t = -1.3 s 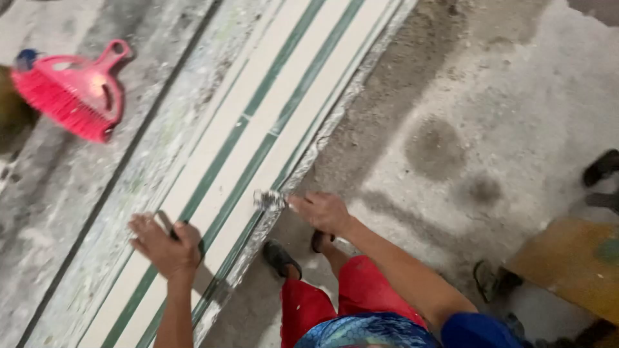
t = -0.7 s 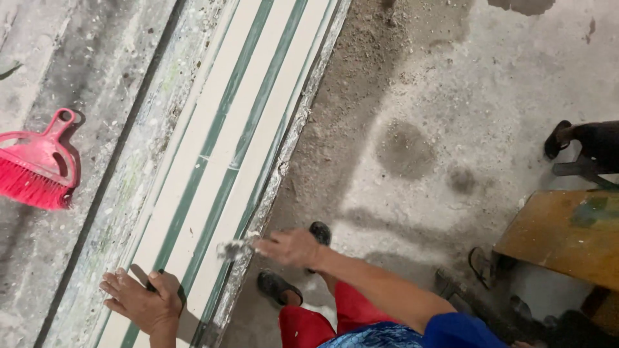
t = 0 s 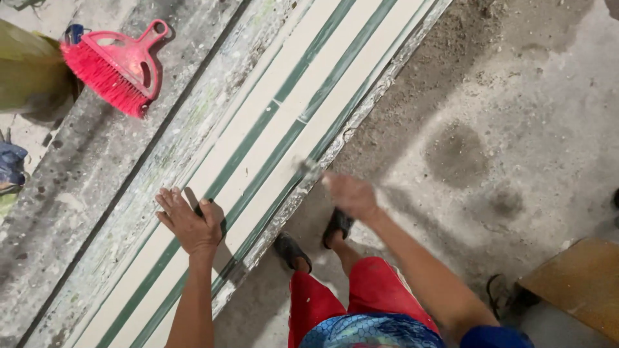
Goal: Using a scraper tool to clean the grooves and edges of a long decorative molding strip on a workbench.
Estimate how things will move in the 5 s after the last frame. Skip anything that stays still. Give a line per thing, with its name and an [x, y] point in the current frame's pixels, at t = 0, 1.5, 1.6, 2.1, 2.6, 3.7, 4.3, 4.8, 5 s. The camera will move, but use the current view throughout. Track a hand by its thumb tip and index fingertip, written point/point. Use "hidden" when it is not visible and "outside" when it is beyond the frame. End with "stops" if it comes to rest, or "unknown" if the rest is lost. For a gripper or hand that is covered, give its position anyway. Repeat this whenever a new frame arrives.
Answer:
small metal scraper: [312, 169] [376, 87] [393, 61] [391, 63] [376, 75] [422, 21] outside outside outside
left hand: [207, 199]/[176, 187] [207, 198]/[176, 187] [206, 199]/[175, 187] [206, 198]/[177, 188] [209, 178]/[178, 180] outside outside stops
right hand: [326, 183]/[323, 168] [388, 100]/[388, 91] [405, 83]/[403, 72] [409, 80]/[405, 61] [397, 82]/[392, 68] [448, 27]/[440, 19] outside outside outside

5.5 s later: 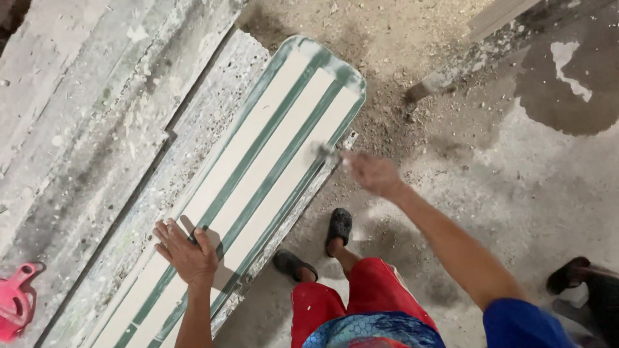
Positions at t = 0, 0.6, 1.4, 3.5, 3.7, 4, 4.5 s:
small metal scraper: [331, 153] [384, 97] [387, 124] [405, 213] [390, 180] [370, 140] [361, 92]
right hand: [350, 164]/[341, 152] [395, 108]/[392, 97] [399, 139]/[395, 146] [399, 222]/[403, 222] [384, 203]/[394, 192] [371, 165]/[375, 146] [377, 122]/[371, 103]

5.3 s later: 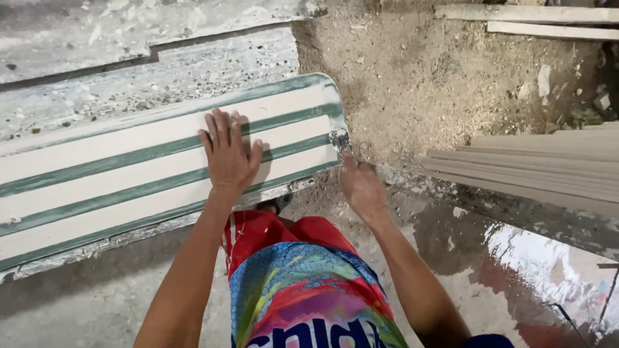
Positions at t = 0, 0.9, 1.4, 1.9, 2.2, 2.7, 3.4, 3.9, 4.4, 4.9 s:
small metal scraper: [341, 144] [328, 87] [329, 91] [336, 108] [337, 87] [349, 110] [353, 153] [348, 131] [331, 48] [344, 118]
left hand: [259, 138]/[233, 111] [241, 114]/[211, 96] stops
right hand: [345, 173]/[345, 154] [328, 119]/[329, 109] [332, 122]/[333, 112] [338, 127]/[341, 141] [337, 117]/[337, 106] [348, 139]/[347, 126] [354, 176]/[356, 161] [356, 154]/[352, 140] [339, 75]/[334, 55] [351, 102]/[347, 102]

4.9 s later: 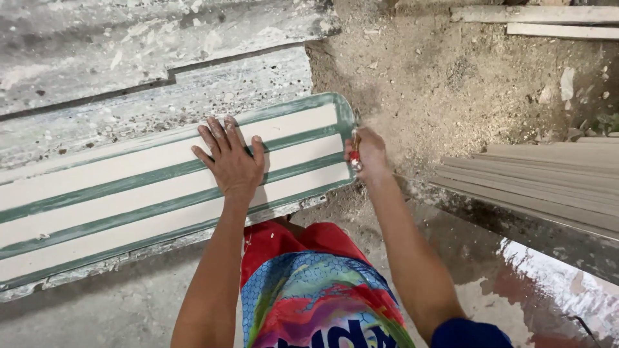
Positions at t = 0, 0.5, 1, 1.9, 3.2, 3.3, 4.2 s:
small metal scraper: [356, 140] [391, 168] [384, 71] [355, 150] [319, 101] [308, 105] [297, 108]
left hand: [256, 133]/[227, 117] [259, 137]/[231, 123] [257, 138]/[229, 120] [258, 136]/[229, 121] [126, 186]/[84, 200] [125, 184]/[85, 201] [110, 182]/[79, 196]
right hand: [364, 125]/[359, 124] [387, 184]/[391, 176] [374, 92]/[373, 90] [361, 173]/[360, 152] [333, 111]/[331, 95] [326, 119]/[319, 104] [310, 109]/[298, 101]

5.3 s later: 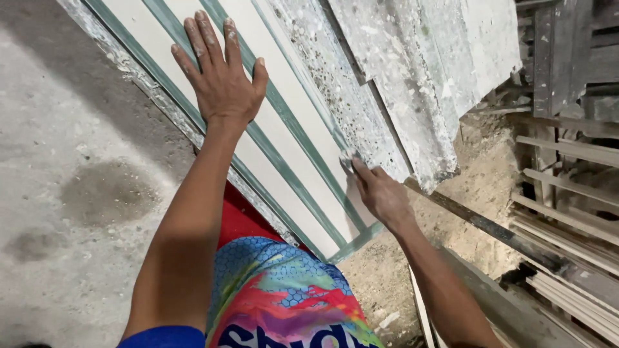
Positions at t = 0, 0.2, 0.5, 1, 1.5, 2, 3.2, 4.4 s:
small metal scraper: [350, 164] [314, 94] [345, 132] [307, 60] [321, 107] [322, 91] outside [264, 8]
left hand: [259, 53]/[225, 14] [258, 55]/[224, 15] [258, 55]/[225, 14] [258, 56]/[225, 16] [259, 56]/[226, 15] [259, 56]/[227, 18] [264, 67]/[230, 26] outside
right hand: [355, 176]/[352, 158] [323, 105]/[323, 100] [354, 145]/[351, 131] [318, 73]/[318, 63] [327, 121]/[324, 109] [327, 104]/[328, 88] outside [271, 20]/[270, 3]

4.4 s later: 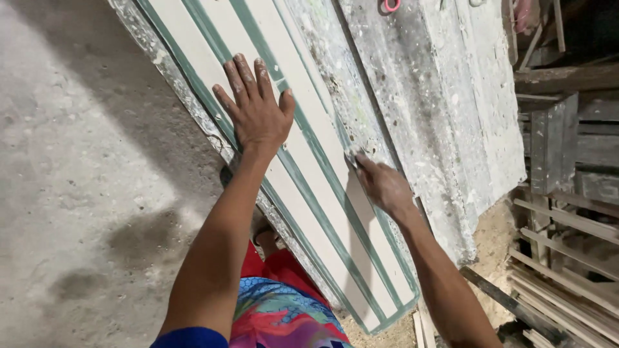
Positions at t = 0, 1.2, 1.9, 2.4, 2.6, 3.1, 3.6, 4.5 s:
small metal scraper: [354, 159] [356, 164] [338, 117] [297, 13] [322, 56] outside [301, 45] [289, 0]
right hand: [360, 171]/[357, 154] [358, 173]/[359, 159] [341, 129]/[341, 114] [302, 27]/[302, 13] [326, 74]/[325, 59] [282, 23]/[281, 12] [310, 66]/[310, 54] [293, 19]/[295, 21]

